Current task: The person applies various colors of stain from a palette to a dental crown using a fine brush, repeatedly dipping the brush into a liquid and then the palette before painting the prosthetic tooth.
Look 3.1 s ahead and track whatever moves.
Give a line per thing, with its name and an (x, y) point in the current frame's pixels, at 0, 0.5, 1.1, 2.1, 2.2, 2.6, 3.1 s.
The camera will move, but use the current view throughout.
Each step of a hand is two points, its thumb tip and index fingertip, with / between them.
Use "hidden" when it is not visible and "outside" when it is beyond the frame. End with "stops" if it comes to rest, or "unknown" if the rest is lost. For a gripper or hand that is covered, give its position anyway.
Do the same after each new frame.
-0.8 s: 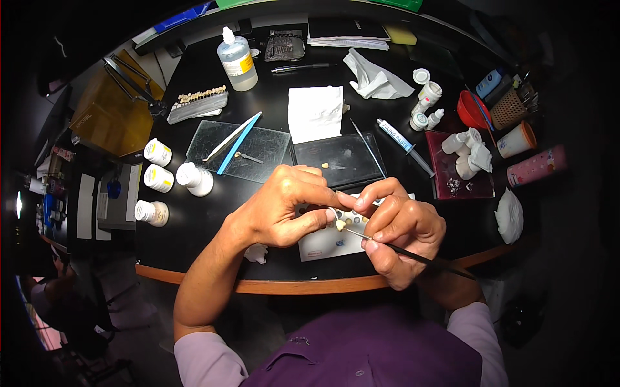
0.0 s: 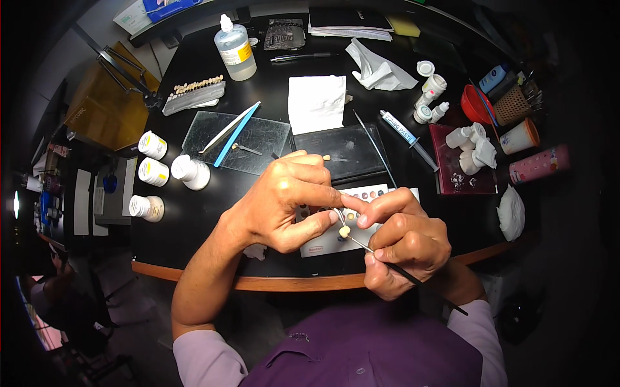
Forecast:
fine black brush: (408, 276) (408, 276) (411, 258) (415, 262) (411, 260) stops
ivory dental crown: (345, 231) (345, 230) (347, 205) (350, 204) stops
left hand: (320, 223)/(346, 201) (321, 220)/(345, 199) (341, 204)/(349, 202) (344, 208)/(361, 190) (344, 206)/(360, 191) (340, 203)/(346, 205) (340, 204)/(340, 208)
right hand: (367, 247)/(382, 253) (366, 248)/(381, 255) (370, 226)/(388, 227) (369, 232)/(388, 231) (369, 231)/(389, 231) (369, 222)/(390, 225) (367, 223)/(388, 226)

